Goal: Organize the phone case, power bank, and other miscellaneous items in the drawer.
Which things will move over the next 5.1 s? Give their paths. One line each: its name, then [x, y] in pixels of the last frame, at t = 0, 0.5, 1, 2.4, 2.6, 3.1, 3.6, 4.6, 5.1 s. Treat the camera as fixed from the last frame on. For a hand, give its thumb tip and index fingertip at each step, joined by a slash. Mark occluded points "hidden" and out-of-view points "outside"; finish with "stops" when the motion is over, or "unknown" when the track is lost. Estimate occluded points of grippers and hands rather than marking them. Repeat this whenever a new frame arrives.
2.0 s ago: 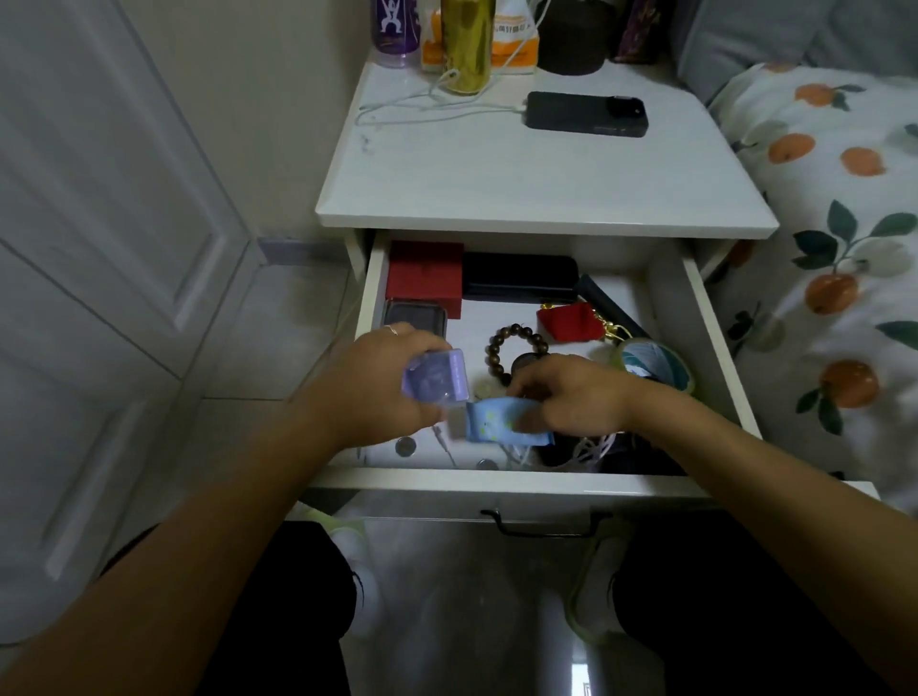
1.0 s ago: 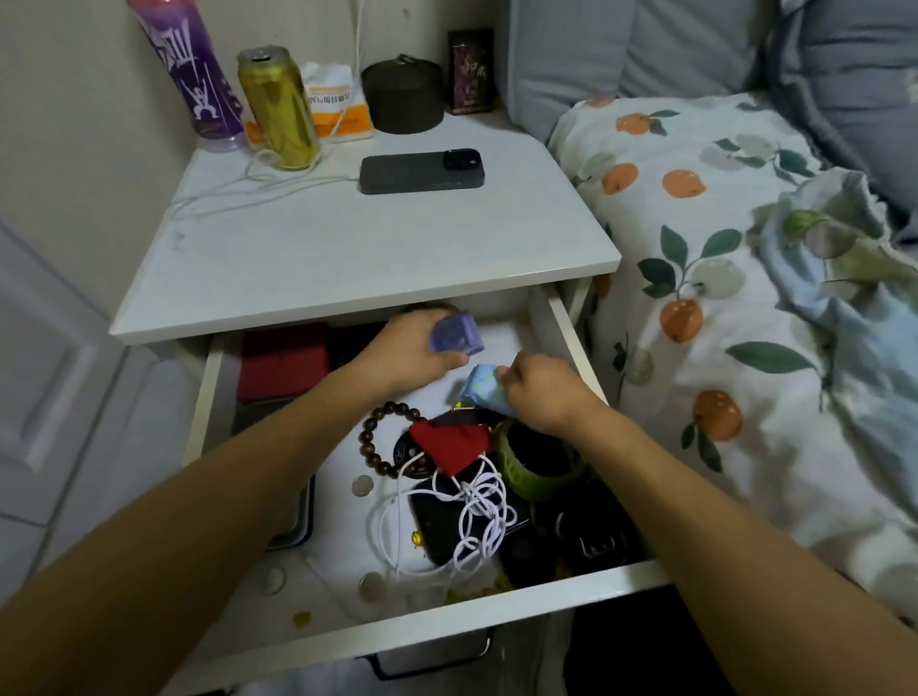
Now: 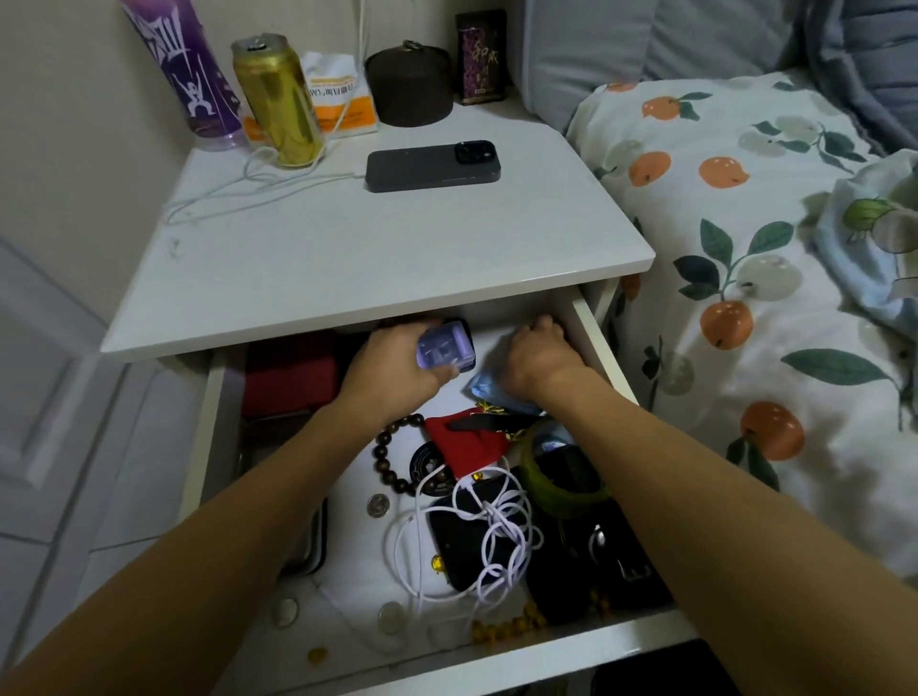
small purple plastic box: [445, 346] [443, 350] [443, 355] [502, 339] [502, 339] [502, 339] [502, 339] [544, 420] [546, 416]
light blue tissue packet: [495, 390] [495, 390] [491, 408] [492, 407] [498, 410] [459, 473] [466, 458] stops
yellow-green tape roll: [565, 466] [565, 466] [565, 466] [559, 476] [546, 463] [525, 410] [437, 404] [522, 354] [526, 337]
red pouch with gold top: [466, 442] [466, 442] [466, 442] [466, 442] [474, 483] [444, 534] stops
left hand: [453, 371]/[451, 337] [452, 375]/[447, 341] [455, 383]/[446, 339] [491, 436]/[487, 401] [496, 455]/[505, 387] [475, 504]/[468, 473] [410, 375]/[420, 386] [506, 344]/[481, 362] [498, 352]/[505, 324]
right hand: [496, 359]/[524, 334] [505, 351]/[515, 326] [522, 393]/[527, 402] [560, 434]/[538, 419] [572, 417]/[554, 408] [567, 391]/[563, 400] [522, 373]/[511, 361] [548, 435]/[555, 444] [569, 432]/[559, 418]

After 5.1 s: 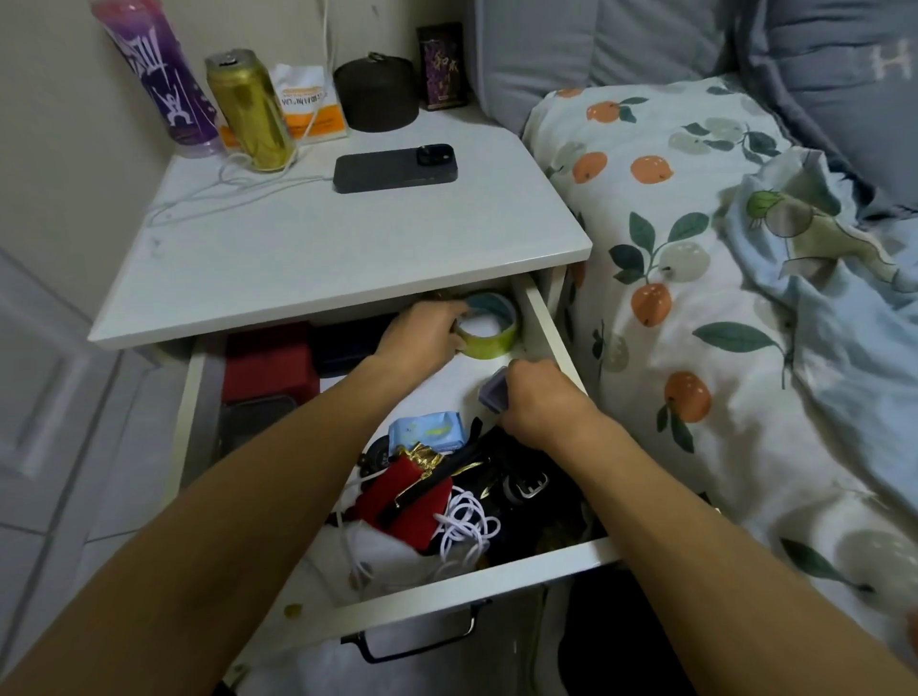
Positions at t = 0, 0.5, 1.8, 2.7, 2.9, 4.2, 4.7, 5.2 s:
small purple plastic box: [496, 392] [487, 382] [461, 388] hidden hidden [458, 408] stops
light blue tissue packet: [426, 432] [426, 432] [426, 432] [396, 396] [393, 398] [448, 331] stops
left hand: [460, 339]/[467, 313] [381, 375]/[388, 343] [365, 421]/[401, 418] [304, 444]/[326, 440] [367, 391]/[371, 386] [417, 368]/[431, 322] [416, 364]/[436, 310] [421, 369]/[437, 307]
right hand: [519, 406]/[512, 395] [482, 410]/[503, 375] [463, 408]/[471, 373] [403, 418]/[409, 385] [394, 407]/[417, 386] [462, 353]/[467, 349] [450, 354]/[460, 359] [467, 367]/[459, 370]

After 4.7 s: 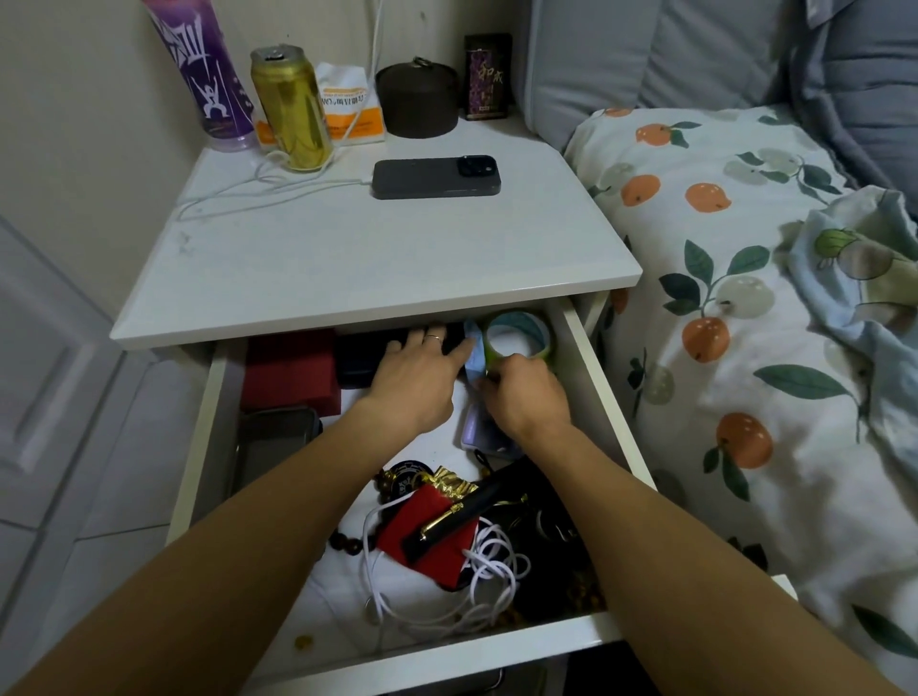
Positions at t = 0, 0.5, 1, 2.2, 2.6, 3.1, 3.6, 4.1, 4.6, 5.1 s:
small purple plastic box: [483, 429] [483, 429] [487, 431] [363, 410] [366, 401] stops
brown bead bracelet: [356, 527] [356, 527] [356, 527] [356, 527] [356, 527] [356, 527] [364, 489] [371, 450] [351, 415] [315, 384]
left hand: [443, 381]/[467, 326] [448, 386]/[469, 322] [454, 489]/[451, 445] [283, 479]/[296, 446] [288, 470]/[293, 452] [296, 459]/[311, 419] [377, 496]/[386, 467] [355, 422]/[362, 414] [312, 400]/[329, 396] [256, 421]/[262, 400]
right hand: [480, 373]/[488, 378] [497, 387]/[487, 390] [520, 448]/[507, 423] [383, 422]/[388, 386] [368, 415]/[401, 416] [392, 422]/[402, 410] [441, 542]/[409, 474] [468, 457]/[441, 438] [372, 418]/[373, 408] [332, 366]/[324, 360]

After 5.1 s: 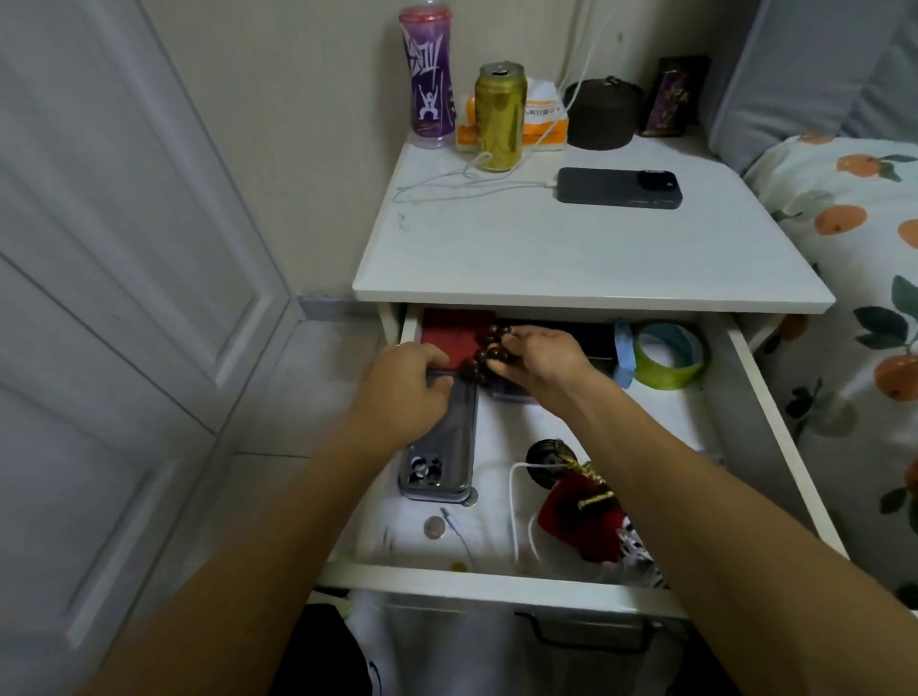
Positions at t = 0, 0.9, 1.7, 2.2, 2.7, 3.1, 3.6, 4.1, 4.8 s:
brown bead bracelet: [489, 354] [458, 339] stops
black pen with gold clip: [597, 499] [597, 499] [597, 499] [597, 499] [597, 499] [574, 467] [588, 460] [599, 426] [570, 353]
red pouch with gold top: [582, 514] [582, 514] [582, 514] [582, 514] [596, 509] [549, 464] [533, 484] [518, 515] [518, 515]
left hand: [446, 375]/[447, 359] [433, 381]/[440, 358] [425, 389]/[435, 347] [494, 431]/[509, 414] [594, 555]/[613, 474] [531, 475]/[567, 433] [543, 486]/[534, 451] [566, 439]/[552, 394] [514, 359]/[514, 335]
right hand: [504, 342]/[501, 336] [470, 354]/[485, 333] [484, 376]/[481, 331] [560, 434]/[553, 418] [669, 469]/[646, 442] [637, 500]/[611, 459] [621, 466]/[627, 467] [643, 408]/[645, 449] [619, 355]/[624, 350]

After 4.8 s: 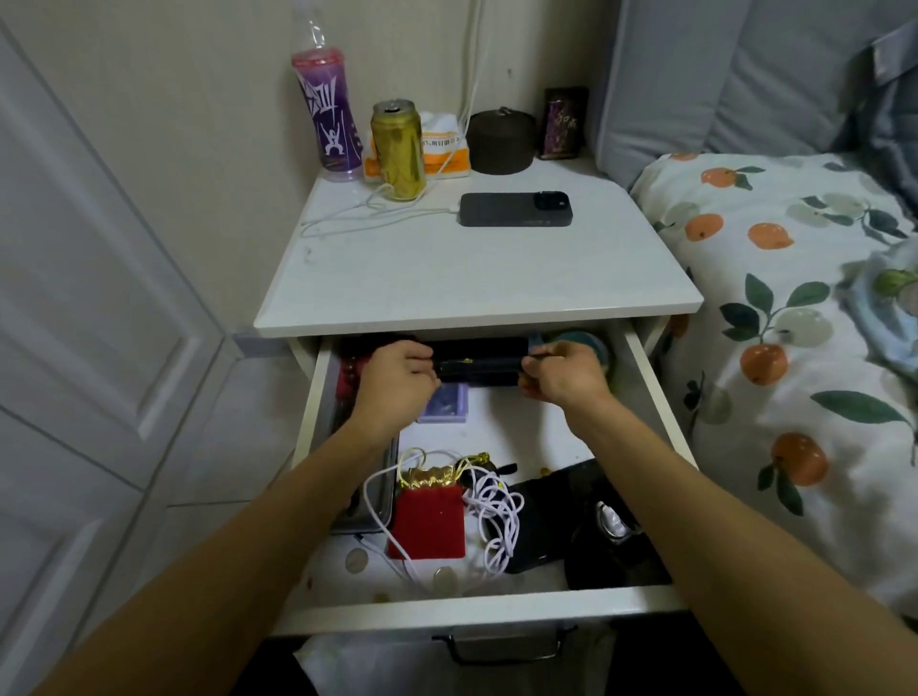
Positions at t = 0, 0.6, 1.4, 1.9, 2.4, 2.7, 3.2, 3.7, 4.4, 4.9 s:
black smartphone: [548, 517] [548, 517] [535, 513] [541, 499] [530, 430] [526, 406] [489, 449] [497, 435] [477, 431] [351, 453]
stack of phone cases: [372, 488] [372, 488] [372, 488] [372, 488] [372, 488] [372, 488] [356, 499] [351, 483] [346, 457] [176, 519]
left hand: [428, 378]/[429, 355] [453, 381]/[475, 344] [500, 486]/[493, 458] [485, 513]/[485, 505] [462, 455]/[459, 456] [448, 457]/[449, 441] [405, 458]/[403, 430] [363, 471]/[406, 446] [329, 450]/[364, 439] [280, 451]/[281, 434]
right hand: [528, 365]/[529, 360] [539, 342]/[550, 367] [559, 521]/[546, 462] [563, 507]/[569, 473] [557, 432]/[557, 415] [550, 409]/[558, 398] [492, 428]/[504, 419] [493, 407]/[510, 405] [477, 400]/[494, 398] [377, 436]/[388, 424]

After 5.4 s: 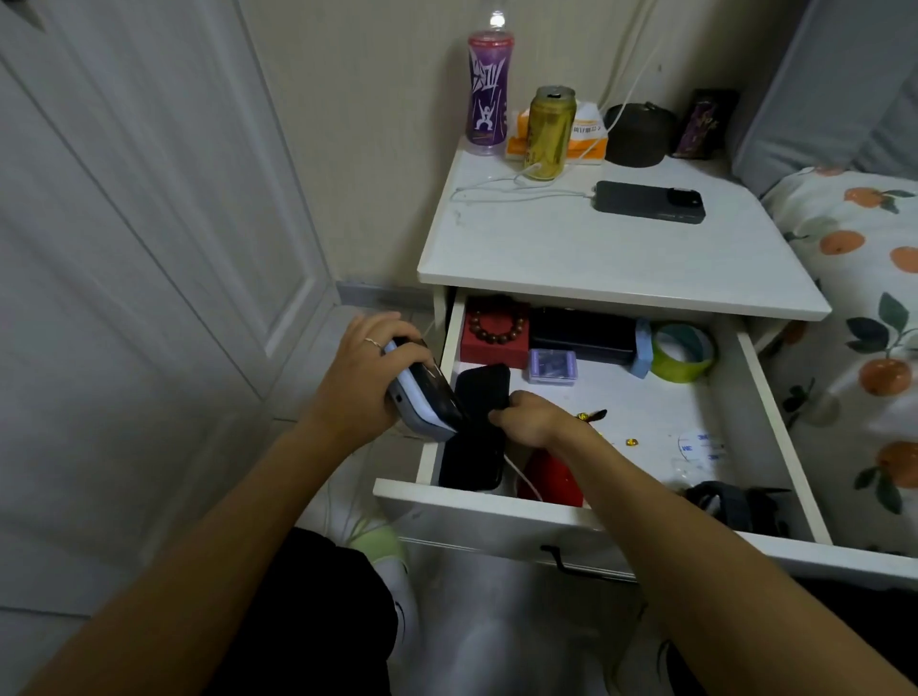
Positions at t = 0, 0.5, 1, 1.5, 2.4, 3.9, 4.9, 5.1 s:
red pouch with gold top: [554, 479] [554, 479] [554, 479] [554, 479] [554, 479] [554, 479] [677, 432] [668, 436]
black smartphone: [476, 426] [527, 414] [487, 413] [510, 454] [510, 454] [510, 454] [510, 454] hidden
stack of phone cases: [423, 392] [450, 388] [449, 393] [467, 411] [492, 404] [494, 405] [500, 390] [500, 390]
left hand: [420, 379]/[421, 362] [443, 375]/[446, 355] [451, 384]/[452, 363] [463, 395]/[480, 382] [487, 475]/[515, 435] [515, 437]/[539, 391] [565, 429]/[582, 429] [568, 429]/[584, 419]
right hand: [494, 412]/[497, 417] [550, 405]/[548, 416] [503, 402]/[509, 412] [556, 448]/[551, 440] [554, 434]/[547, 427] [584, 407]/[574, 408] [672, 413]/[669, 405] [672, 408]/[669, 402]

